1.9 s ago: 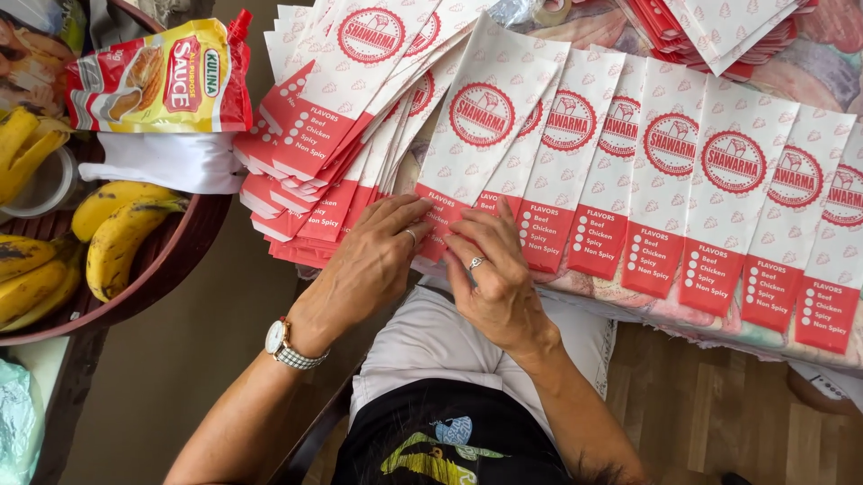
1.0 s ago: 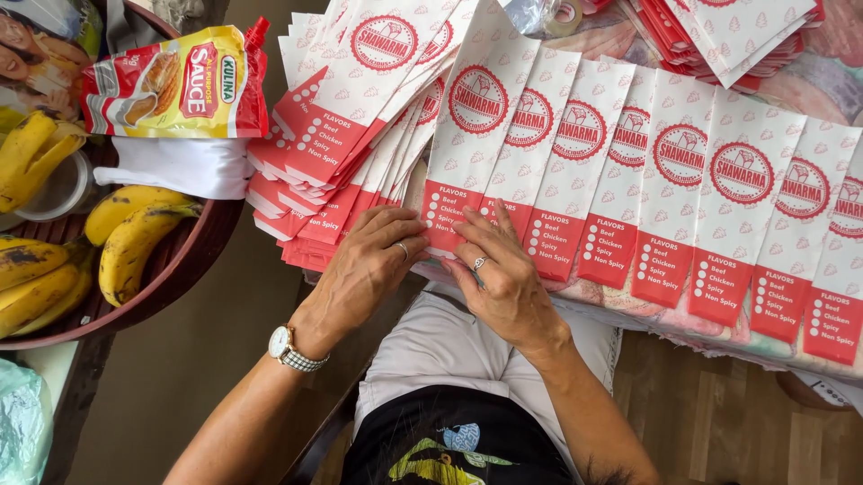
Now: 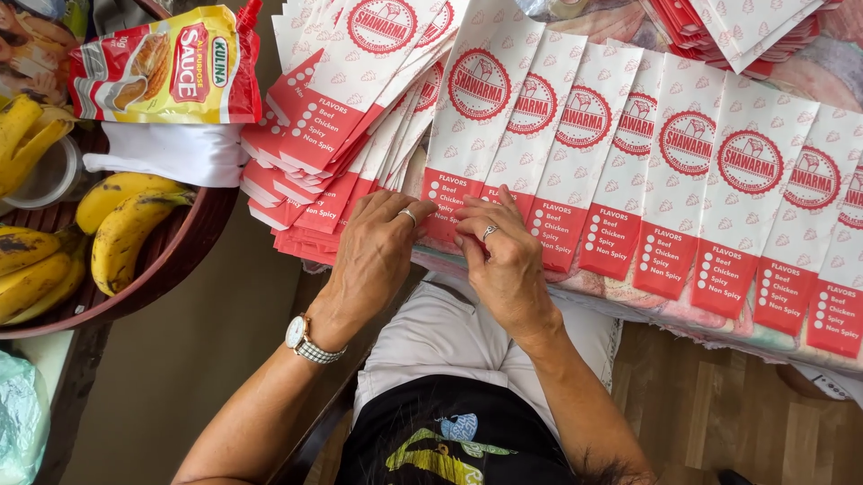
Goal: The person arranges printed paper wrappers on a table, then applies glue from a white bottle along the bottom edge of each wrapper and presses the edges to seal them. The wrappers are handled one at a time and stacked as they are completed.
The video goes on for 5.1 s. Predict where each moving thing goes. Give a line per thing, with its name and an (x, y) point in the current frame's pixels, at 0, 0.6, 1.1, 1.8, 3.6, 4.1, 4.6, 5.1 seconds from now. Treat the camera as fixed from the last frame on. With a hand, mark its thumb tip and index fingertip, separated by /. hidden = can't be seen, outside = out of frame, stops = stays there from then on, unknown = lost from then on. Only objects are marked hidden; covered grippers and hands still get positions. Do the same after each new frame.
left hand: (422, 225)/(433, 212) (419, 235)/(461, 209) (423, 236)/(466, 206) (443, 232)/(480, 204) outside (840, 348)/outside (829, 356)/outside (822, 356)/outside
right hand: (456, 232)/(458, 232) (531, 256)/(533, 246) (509, 260)/(510, 248) (525, 260)/(532, 245) outside outside outside outside

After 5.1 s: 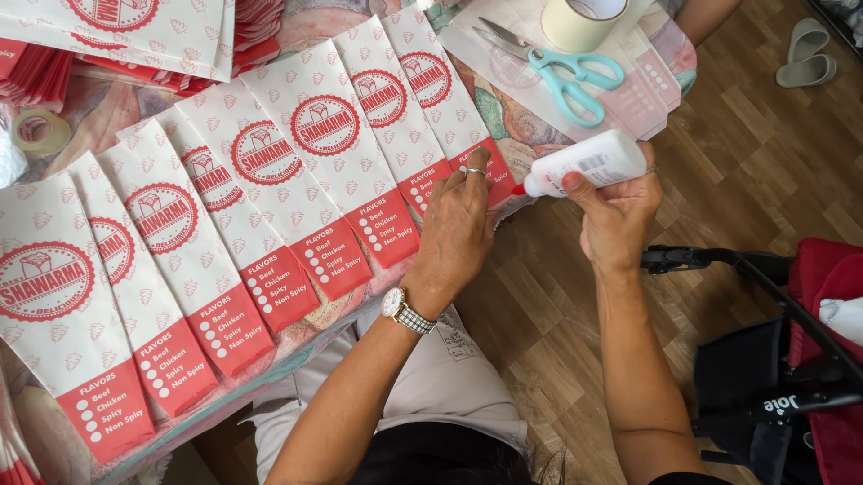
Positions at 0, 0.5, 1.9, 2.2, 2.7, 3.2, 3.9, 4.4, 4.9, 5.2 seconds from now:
white glue bottle with red nozzle: (588, 164) (583, 166) (564, 174) (611, 163) (531, 188) (520, 191) (535, 189) (521, 189) (542, 187) (553, 188)
left hand: (485, 212)/(483, 156) (484, 210)/(483, 151) (471, 196)/(475, 140) (461, 190)/(472, 135) (437, 235)/(430, 159) (429, 246)/(423, 166) (434, 226)/(419, 165) (418, 219)/(415, 165) (417, 223)/(424, 167) (421, 218)/(429, 169)
right hand: (556, 174)/(602, 137) (558, 172)/(596, 148) (543, 176)/(583, 153) (616, 160)/(633, 142) (518, 195)/(553, 169) (504, 198)/(538, 172) (526, 193)/(561, 167) (509, 194)/(544, 169) (536, 194)/(571, 169) (557, 191)/(589, 166)

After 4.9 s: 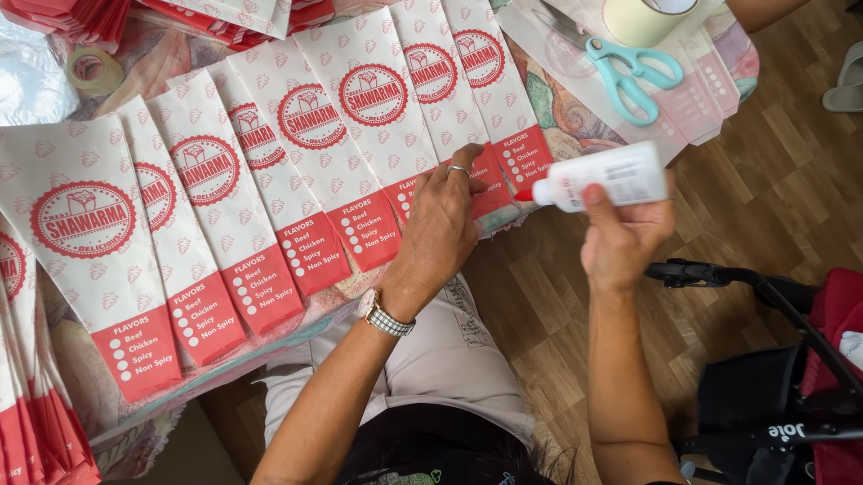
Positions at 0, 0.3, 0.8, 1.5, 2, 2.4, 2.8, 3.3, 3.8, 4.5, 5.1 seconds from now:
white glue bottle with red nozzle: (603, 179) (613, 181) (545, 192) (521, 200) (521, 198) (508, 207) (529, 200) (545, 195) (472, 212) (469, 214) (423, 232)
left hand: (463, 204)/(478, 148) (466, 200)/(483, 150) (427, 236)/(430, 177) (422, 262)/(419, 179) (427, 251)/(416, 181) (418, 234)/(414, 180) (405, 230)/(413, 179) (406, 226)/(416, 175) (369, 266)/(362, 204) (372, 277)/(348, 204) (345, 254)/(342, 197)
right hand: (588, 188)/(629, 166) (611, 187)/(648, 164) (528, 203)/(570, 169) (499, 215)/(533, 178) (500, 216)/(536, 180) (489, 219)/(524, 186) (508, 213)/(545, 184) (530, 206)/(569, 175) (455, 224)/(491, 181) (455, 227)/(486, 194) (410, 245)/(436, 211)

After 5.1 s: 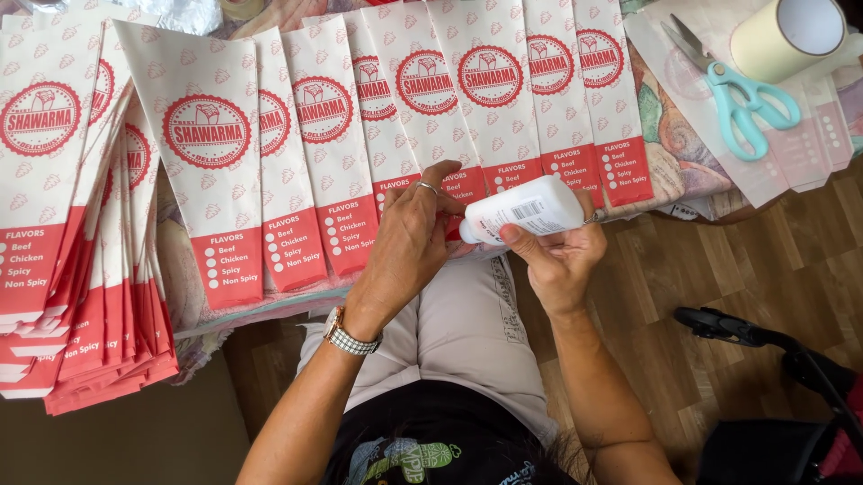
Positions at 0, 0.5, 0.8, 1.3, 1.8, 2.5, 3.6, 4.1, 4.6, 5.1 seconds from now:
white glue bottle with red nozzle: (525, 213) (587, 202) (576, 202) (562, 205) (540, 206) (527, 202) (472, 214) (514, 209) (512, 212) (505, 216)
left hand: (440, 219)/(457, 163) (439, 224)/(466, 169) (424, 226)/(436, 168) (436, 232)/(454, 174) (430, 227)/(451, 171) (392, 237)/(402, 177) (398, 267)/(393, 181) (399, 253)/(392, 183) (408, 257)/(395, 183) (395, 246)/(389, 182)
right hand: (509, 223)/(543, 195) (571, 207)/(619, 174) (562, 206)/(612, 169) (545, 212)/(585, 185) (522, 218)/(563, 190) (514, 211)/(554, 177) (459, 231)/(487, 201) (500, 224)/(535, 193) (500, 222)/(538, 186) (491, 229)/(529, 195)

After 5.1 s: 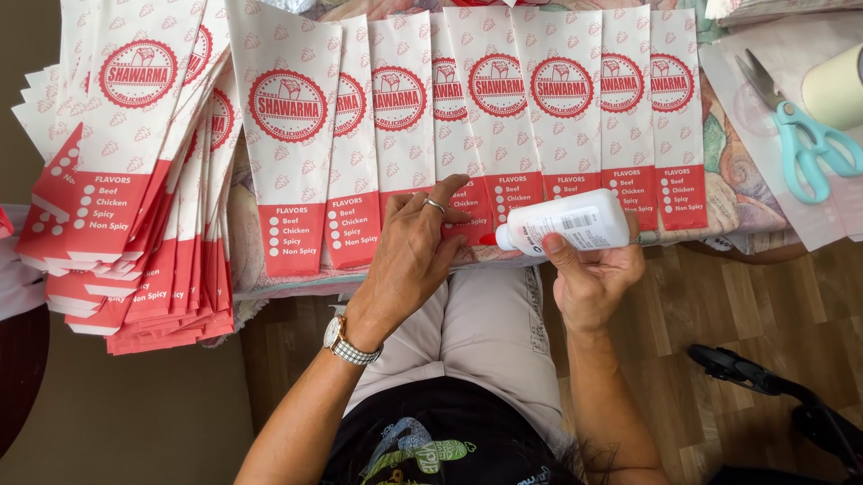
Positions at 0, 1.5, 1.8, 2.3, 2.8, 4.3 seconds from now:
white glue bottle with red nozzle: (566, 225) (551, 222) (499, 226) (513, 221) (453, 231) (512, 231)
left hand: (458, 239)/(466, 176) (402, 236)/(418, 181) (402, 263)/(416, 195) (400, 260)/(406, 188) (399, 275)/(405, 191) (378, 242)/(397, 186)
right hand: (550, 236)/(594, 208) (537, 232)/(585, 201) (487, 241)/(521, 214) (500, 236)/(535, 208) (439, 251)/(469, 219) (494, 242)/(528, 218)

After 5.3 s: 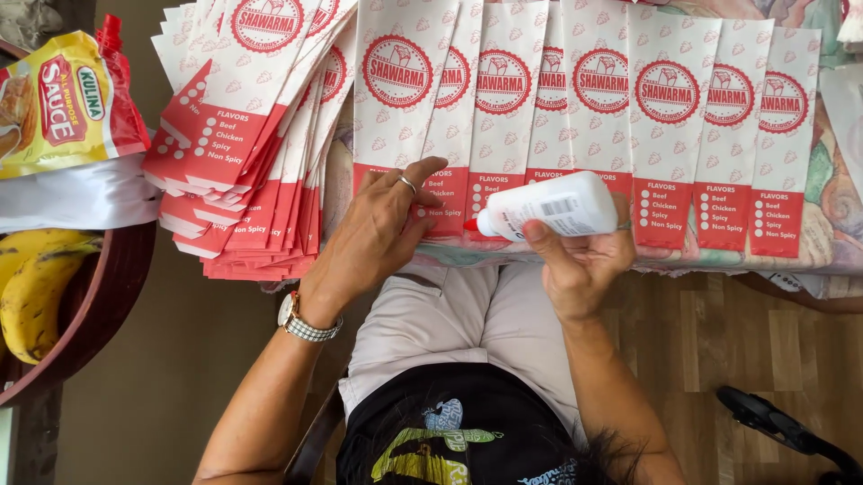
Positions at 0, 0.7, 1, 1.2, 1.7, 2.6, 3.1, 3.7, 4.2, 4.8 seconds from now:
white glue bottle with red nozzle: (550, 209) (523, 209) (488, 211) (511, 209) (496, 211) (539, 209) (480, 200) (405, 198) (409, 199) (456, 208)
left hand: (429, 225)/(448, 161) (420, 252)/(432, 163) (425, 250)/(431, 162) (429, 242)/(429, 162) (414, 221)/(425, 157) (403, 208)/(429, 156) (365, 223)/(373, 154) (347, 250)/(357, 150) (357, 253)/(353, 150) (364, 237)/(347, 149)
right hand: (532, 224)/(578, 196) (505, 228)/(538, 200) (472, 229)/(505, 201) (495, 226)/(529, 198) (476, 226)/(512, 200) (525, 221)/(562, 195) (466, 219)/(502, 189) (390, 220)/(416, 191) (396, 220)/(423, 192) (440, 226)/(470, 197)

